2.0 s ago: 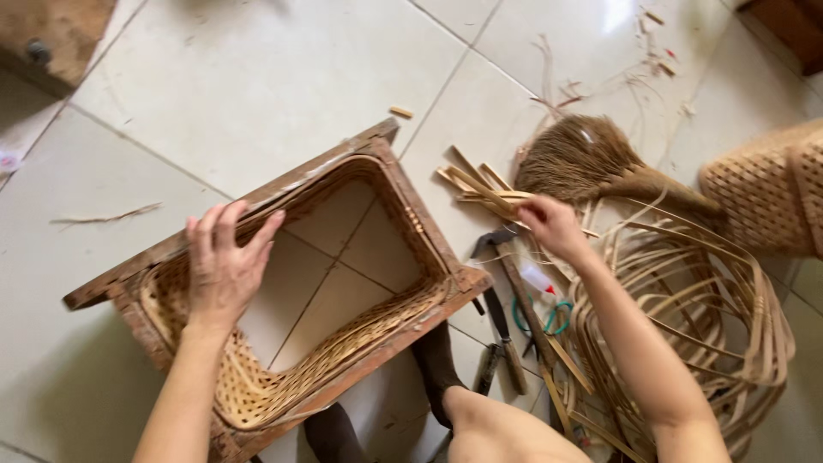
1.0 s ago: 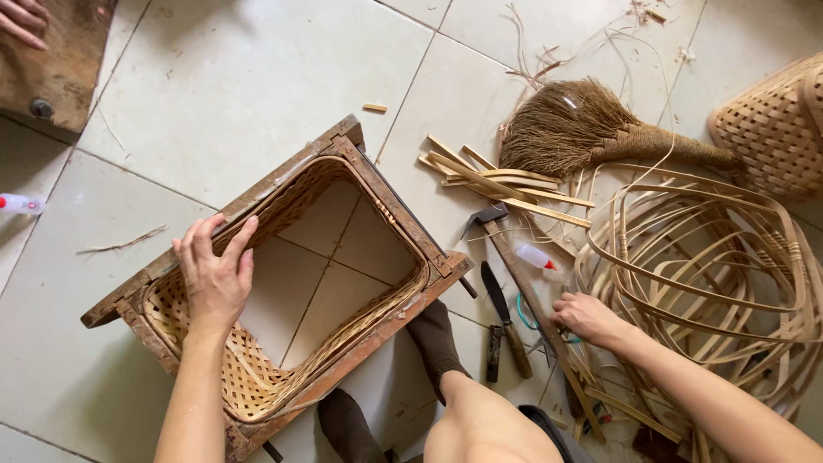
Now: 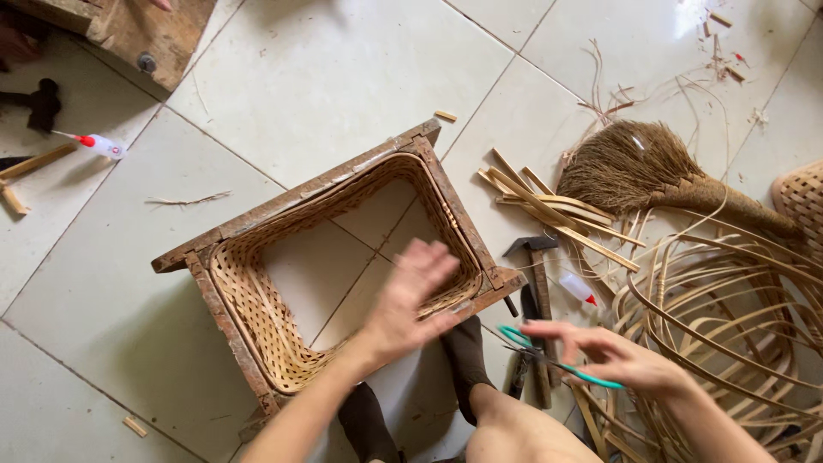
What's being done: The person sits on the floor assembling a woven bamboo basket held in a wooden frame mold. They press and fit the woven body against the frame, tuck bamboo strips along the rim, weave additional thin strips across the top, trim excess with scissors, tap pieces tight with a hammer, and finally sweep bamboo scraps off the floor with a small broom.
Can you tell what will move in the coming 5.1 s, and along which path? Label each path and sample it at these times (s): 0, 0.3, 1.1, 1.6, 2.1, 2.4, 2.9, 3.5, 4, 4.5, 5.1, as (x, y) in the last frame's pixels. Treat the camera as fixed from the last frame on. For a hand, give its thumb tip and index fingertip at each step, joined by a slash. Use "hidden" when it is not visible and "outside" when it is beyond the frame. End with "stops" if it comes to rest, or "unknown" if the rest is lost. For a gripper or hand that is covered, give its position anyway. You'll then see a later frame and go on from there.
teal-handled scissors: (550, 359) (447, 292) (403, 146) (404, 150) (391, 152) (383, 154) (376, 154) (366, 157) (356, 166) (346, 166) (346, 166)
left hand: (454, 315)/(450, 259) (446, 295)/(456, 261) (332, 227)/(325, 190) (332, 229)/(328, 190) (328, 230)/(327, 191) (329, 227)/(327, 188) (310, 231)/(309, 192) (304, 236)/(309, 196) (278, 236)/(284, 200) (275, 235)/(280, 201) (257, 236)/(270, 206)
right hand: (579, 376)/(586, 374) (456, 310)/(455, 296) (419, 162)/(413, 123) (415, 168)/(410, 137) (409, 167)/(400, 130) (398, 170)/(391, 139) (389, 171)/(384, 137) (383, 171)/(375, 140) (364, 164)/(364, 149) (351, 170)/(348, 156) (353, 173)/(347, 156)

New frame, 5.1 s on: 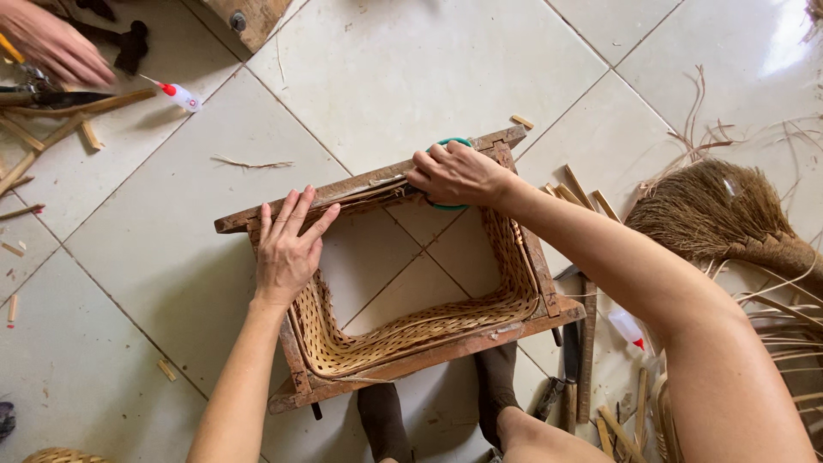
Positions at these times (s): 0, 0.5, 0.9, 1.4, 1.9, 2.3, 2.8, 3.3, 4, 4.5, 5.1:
teal-handled scissors: (428, 184) (425, 184) (422, 187) (407, 191) (399, 192) (383, 194) (385, 195) (385, 191) (366, 196) (357, 205) (357, 208)
left hand: (317, 234)/(338, 208) (318, 235)/(339, 212) (319, 236)/(339, 211) (317, 235)/(336, 212) (315, 232)/(330, 206) (295, 229)/(312, 208) (296, 232)/(313, 213) (296, 229)/(313, 211) (287, 226)/(299, 206) (276, 222)/(288, 204) (273, 218)/(288, 205)
right hand: (426, 186)/(425, 168) (425, 189)/(423, 168) (421, 179)/(419, 168) (411, 197)/(411, 171) (404, 200)/(402, 176) (392, 189)/(388, 171) (395, 201)/(392, 175) (401, 200)/(393, 168) (371, 195)/(372, 176) (362, 192)/(363, 181) (360, 221)/(357, 176)

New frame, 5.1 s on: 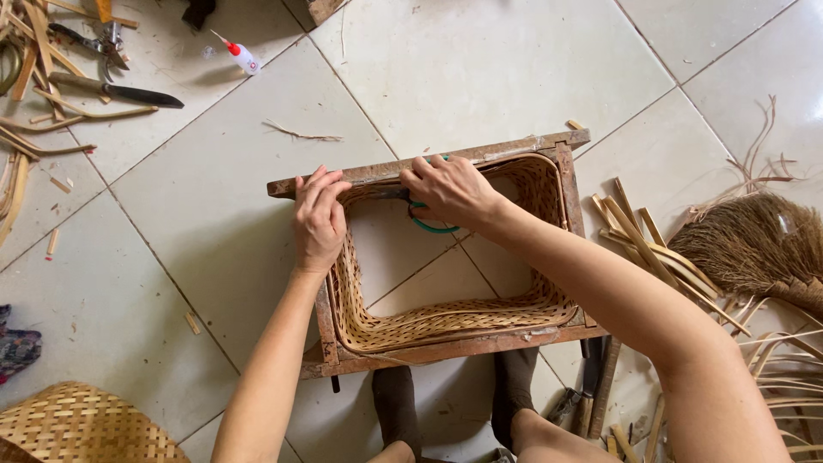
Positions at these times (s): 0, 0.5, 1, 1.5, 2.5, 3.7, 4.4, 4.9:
teal-handled scissors: (411, 199) (647, 187) (589, 261) (592, 283) stops
knife with long wooden handle: (589, 387) (589, 387) (589, 387) (589, 387) (614, 441) (652, 416) (619, 396) (459, 375)
left hand: (331, 198)/(347, 187) (443, 334)/(448, 318) (472, 352)/(480, 338) (502, 355)/(508, 338) (524, 368)/(525, 357) (525, 358)/(525, 349) (417, 340)/(428, 321) (308, 401)/(311, 372)
right hand: (412, 213)/(416, 168) (618, 183)/(632, 189) (590, 268)/(601, 254) (626, 321)/(628, 314) (590, 373)/(600, 358) (602, 351)/(599, 353) (583, 348)/(581, 336) (342, 413)/(339, 376)

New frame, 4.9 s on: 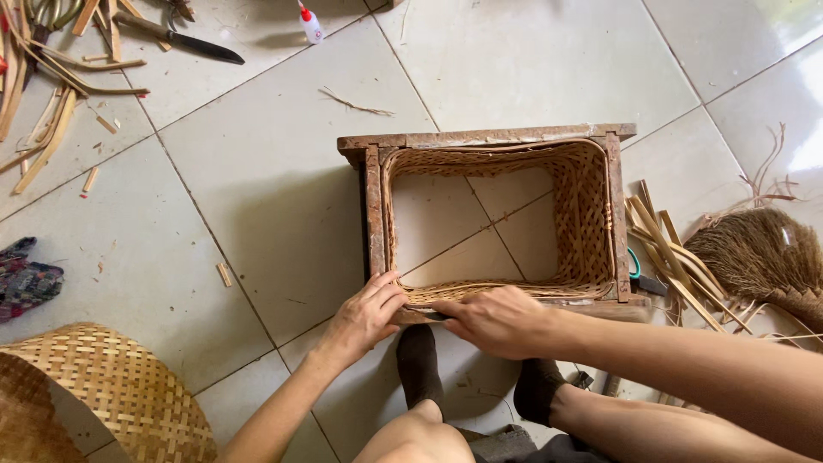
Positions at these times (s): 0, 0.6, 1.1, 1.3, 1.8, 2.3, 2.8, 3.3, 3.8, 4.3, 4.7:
knife with long wooden handle: (547, 310) (411, 318) (415, 324) (414, 318) (411, 316) (500, 371) (480, 268) (394, 207) (322, 229) (434, 101) (474, 71)
left hand: (394, 330)/(404, 299) (376, 328)/(384, 304) (378, 335)/(390, 311) (381, 337)/(396, 309) (382, 332)/(394, 304) (384, 338)/(395, 306) (400, 304)/(360, 263) (395, 290)/(368, 263) (389, 286)/(366, 270) (392, 261)/(355, 216) (387, 157)/(359, 139)
right hand: (447, 328)/(436, 301) (404, 327)/(397, 302) (410, 336)/(399, 309) (414, 336)/(404, 310) (410, 323)/(404, 307) (415, 341)/(408, 303) (426, 310)/(426, 298) (389, 262)/(386, 256) (357, 273)/(368, 267) (411, 140)/(419, 142) (426, 117)/(422, 112)

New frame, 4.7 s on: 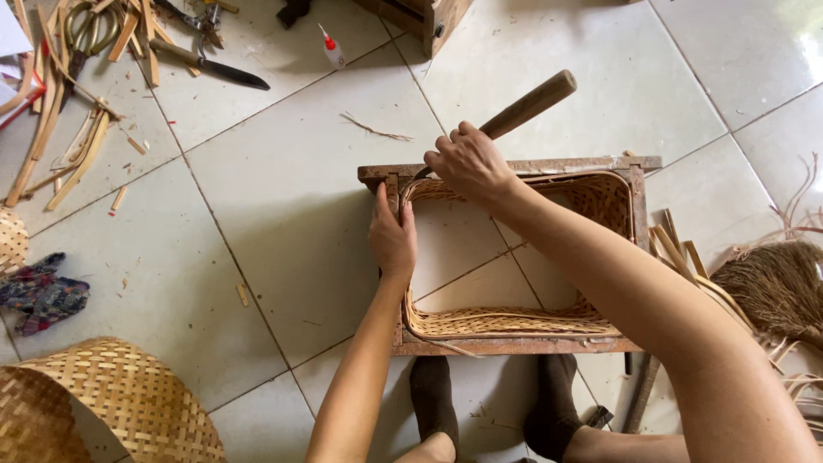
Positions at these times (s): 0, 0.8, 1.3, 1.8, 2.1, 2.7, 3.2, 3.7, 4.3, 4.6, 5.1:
knife with long wooden handle: (499, 125) (512, 113) (441, 105) (406, 93) (642, 150) (618, 436) (629, 416) stops
rectangular bamboo rim hoop: hidden hidden hidden hidden hidden hidden outside outside outside (692, 322) (636, 295)
left hand: (407, 202)/(379, 183) (407, 192)/(380, 175) (406, 193)/(379, 174) (407, 192)/(380, 174) (406, 200)/(377, 175) (502, 206)/(504, 187) (570, 443)/(592, 422) (590, 451)/(608, 432) (698, 363)/(702, 283) (619, 269)/(618, 254) (500, 280)/(501, 245)
right hand: (447, 163)/(444, 158) (441, 157)/(455, 150) (422, 165)/(414, 159) (403, 154)/(415, 155) (556, 168)/(571, 160) (625, 420)/(624, 416) outside outside outside outside outside/(808, 407)

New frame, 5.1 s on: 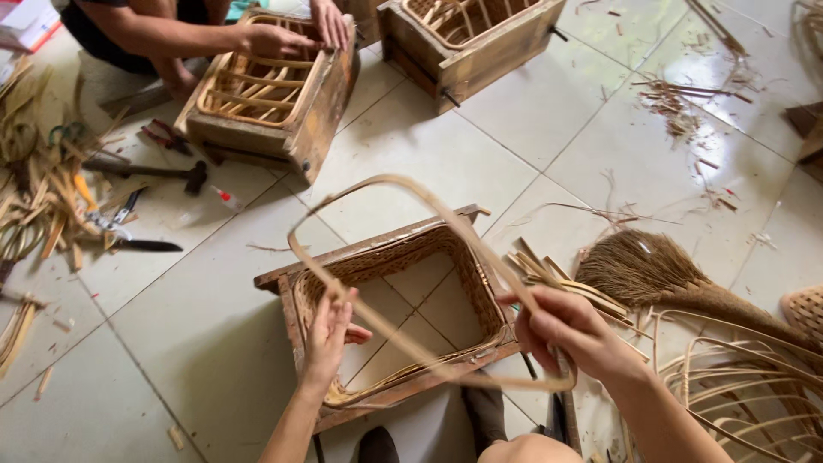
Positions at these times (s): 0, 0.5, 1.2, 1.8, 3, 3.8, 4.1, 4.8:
rectangular bamboo rim hoop: (431, 283) (410, 296) (393, 275) (389, 286) (386, 301) (386, 288) (389, 285) (389, 294)
left hand: (343, 308)/(345, 285) (329, 392)/(326, 366) (334, 384)/(332, 375) (350, 403)/(330, 379) (352, 406)/(332, 387) (353, 392)/(333, 372) (353, 387)/(336, 368) (354, 399)/(337, 379)
right hand: (537, 319)/(506, 304) (433, 382)/(407, 370) (417, 348)/(395, 347) (417, 349)/(400, 347) (468, 273)/(480, 261) (426, 345)/(430, 340) (428, 341)/(431, 333) (494, 340)/(479, 316)

